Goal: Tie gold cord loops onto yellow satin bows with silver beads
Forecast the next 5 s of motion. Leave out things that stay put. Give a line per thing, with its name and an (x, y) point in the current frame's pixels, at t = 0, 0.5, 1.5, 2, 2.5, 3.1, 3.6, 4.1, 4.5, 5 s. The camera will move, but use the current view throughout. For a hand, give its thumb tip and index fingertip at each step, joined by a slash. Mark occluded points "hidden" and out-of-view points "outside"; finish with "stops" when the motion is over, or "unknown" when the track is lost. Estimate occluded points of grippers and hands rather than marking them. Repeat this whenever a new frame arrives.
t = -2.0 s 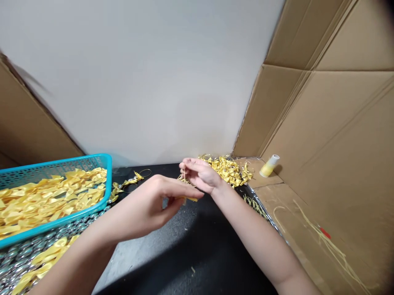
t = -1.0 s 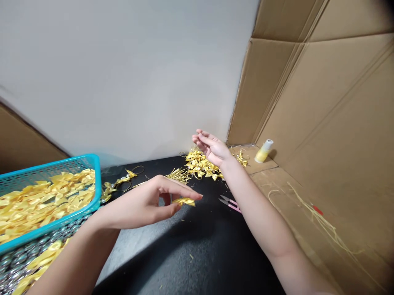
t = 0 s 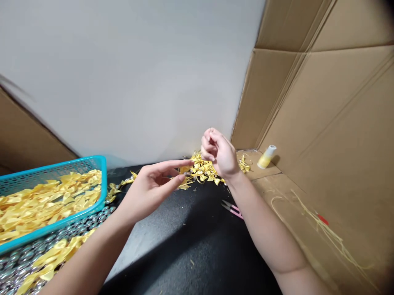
yellow satin bow with silver bead: (185, 170) (175, 166) (180, 253) (178, 264) (178, 265) (178, 274) (183, 258) (185, 261) (182, 264) (188, 269)
thin yellow tying thread: (197, 160) (191, 177) (180, 207) (180, 213) (181, 214) (181, 216) (177, 220) (184, 215) (182, 219) (182, 224)
left hand: (189, 177)/(192, 165) (176, 166)/(177, 154) (186, 262)/(193, 243) (190, 273)/(189, 245) (185, 273)/(191, 252) (181, 273)/(194, 262) (173, 291)/(191, 260) outside/(190, 266) outside/(197, 274) outside
right hand: (205, 132)/(209, 142) (183, 156)/(176, 167) (183, 164)/(182, 163) (176, 184)/(177, 186) (176, 184)/(176, 187) (178, 178)/(178, 180) (174, 180)/(174, 181) (178, 179)/(178, 181) (174, 182)/(175, 185) (171, 189)/(173, 191)

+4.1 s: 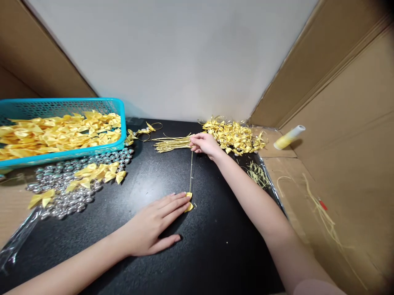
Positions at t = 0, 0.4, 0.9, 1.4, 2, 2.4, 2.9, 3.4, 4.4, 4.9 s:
thin yellow tying thread: (191, 170) (189, 174) (189, 178) (188, 178) (191, 177) (191, 177) (192, 177) (191, 177) (188, 178) (183, 178)
gold cord piece for loop: hidden hidden hidden hidden hidden hidden (185, 127) (179, 144) (177, 149) (171, 147)
left hand: (177, 233)/(193, 206) (192, 245)/(198, 213) (189, 252)/(201, 227) (145, 182)/(148, 180) (177, 148)/(175, 150) (176, 143)/(174, 145) (172, 137)/(172, 143) (175, 147)/(169, 156) (177, 148)/(171, 153) (171, 142)/(162, 148)
right hand: (190, 139)/(190, 140) (186, 141)/(187, 143) (182, 147)/(184, 149) (182, 147)/(185, 149) (187, 145)/(191, 147) (189, 142)/(193, 146) (188, 145)/(190, 146) (183, 146)/(183, 145) (184, 147)/(182, 155) (175, 143)/(175, 139)

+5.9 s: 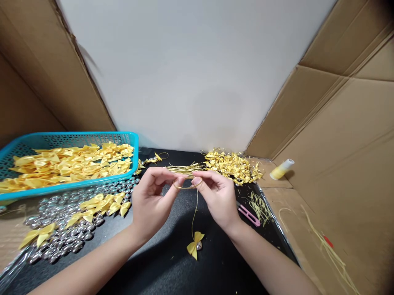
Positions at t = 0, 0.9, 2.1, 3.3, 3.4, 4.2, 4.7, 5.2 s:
yellow satin bow with silver bead: (196, 244) (196, 244) (197, 243) (205, 220) stops
thin yellow tying thread: (196, 211) (195, 214) (198, 197) stops
gold cord piece for loop: (187, 186) (189, 194) (205, 229) (213, 226) (213, 226) (211, 225) (208, 227) (201, 223)
left hand: (183, 180)/(175, 179) (183, 186)/(179, 182) (191, 240)/(186, 234) (209, 224)/(205, 235) (209, 225)/(205, 236) (207, 228)/(205, 236) (204, 225)/(199, 236) (203, 224)/(198, 235)
right hand: (192, 179)/(189, 176) (191, 182)/(186, 180) (200, 216)/(199, 218) (208, 218)/(208, 222) (208, 218)/(208, 222) (206, 221)/(207, 224) (208, 219)/(210, 223) (207, 222)/(203, 224)

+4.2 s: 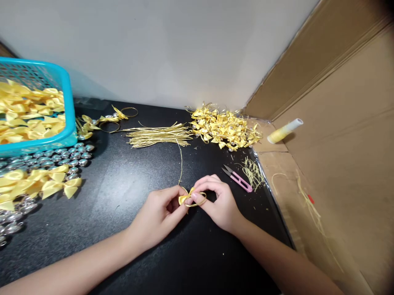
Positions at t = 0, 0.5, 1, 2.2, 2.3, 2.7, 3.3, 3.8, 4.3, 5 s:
yellow satin bow with silver bead: (187, 197) (187, 195) (187, 194) (181, 185) (181, 184) (179, 186) (179, 186) (178, 188) (183, 193) (186, 192)
thin yellow tying thread: (182, 166) (182, 166) (182, 166) (212, 191) (213, 190) (210, 186) (208, 187) (205, 189) (209, 182) (196, 195)
gold cord piece for loop: (196, 199) (193, 201) (184, 198) (176, 175) (176, 175) (167, 184) (169, 184) (163, 187) (167, 192) (172, 192)
left hand: (191, 202)/(189, 209) (188, 199)/(182, 210) (187, 199)/(181, 210) (181, 185)/(177, 192) (182, 185)/(177, 192) (182, 187)/(177, 191) (182, 186)/(174, 190) (179, 193)/(177, 194) (183, 196)/(178, 205) (185, 191)/(181, 203)
right hand: (191, 195)/(191, 199) (193, 193)/(196, 198) (192, 197)/(186, 200) (268, 210)/(261, 213) (278, 210)/(268, 211) (259, 193)/(254, 191) (249, 190)/(246, 194) (216, 190)/(218, 192) (224, 169)/(221, 171) (200, 198)/(203, 214)

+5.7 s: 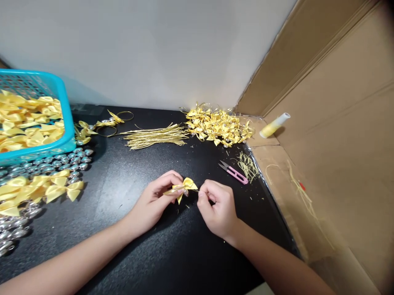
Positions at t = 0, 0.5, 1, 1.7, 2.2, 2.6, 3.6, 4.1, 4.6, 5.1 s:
yellow satin bow with silver bead: (186, 188) (186, 191) (184, 193) (185, 194) (185, 195) (185, 197) stops
thin yellow tying thread: (196, 191) hidden hidden hidden hidden hidden hidden hidden hidden (198, 200)
gold cord piece for loop: (172, 190) (171, 194) (169, 189) (169, 191) (169, 191) (165, 192) (166, 193) (166, 197) stops
left hand: (184, 187)/(184, 198) (184, 191)/(183, 201) (183, 191)/(181, 202) (184, 192)/(181, 202) (184, 193)/(183, 203) (184, 194)/(182, 206) stops
right hand: (202, 193)/(208, 206) (200, 196)/(207, 207) (199, 197)/(206, 208) (196, 195)/(203, 208) (196, 196)/(204, 208) (195, 197)/(203, 208) (198, 198)/(208, 208) stops

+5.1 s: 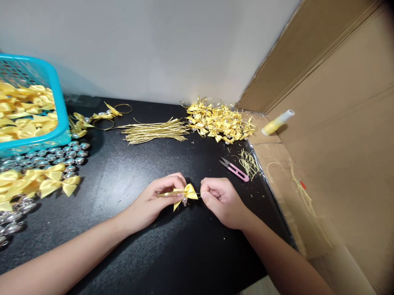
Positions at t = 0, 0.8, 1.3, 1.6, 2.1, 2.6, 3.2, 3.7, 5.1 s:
gold cord piece for loop: (167, 194) (165, 202) (166, 199) (166, 199) (169, 196) (171, 189) (171, 186) (169, 188) (169, 183)
left hand: (187, 194)/(181, 205) (190, 197)/(181, 211) (189, 196)/(180, 208) (189, 196)/(180, 209) (189, 196)/(180, 208) (186, 193)/(179, 204) (185, 188)/(184, 196) (181, 189)/(178, 193) (180, 182)/(179, 197)
right hand: (201, 195)/(211, 205) (200, 203)/(211, 209) (196, 199)/(207, 207) (193, 198)/(203, 206) (193, 197)/(204, 205) (193, 193)/(200, 203) (192, 190)/(199, 199) (191, 190)/(199, 200) (195, 193)/(200, 198)

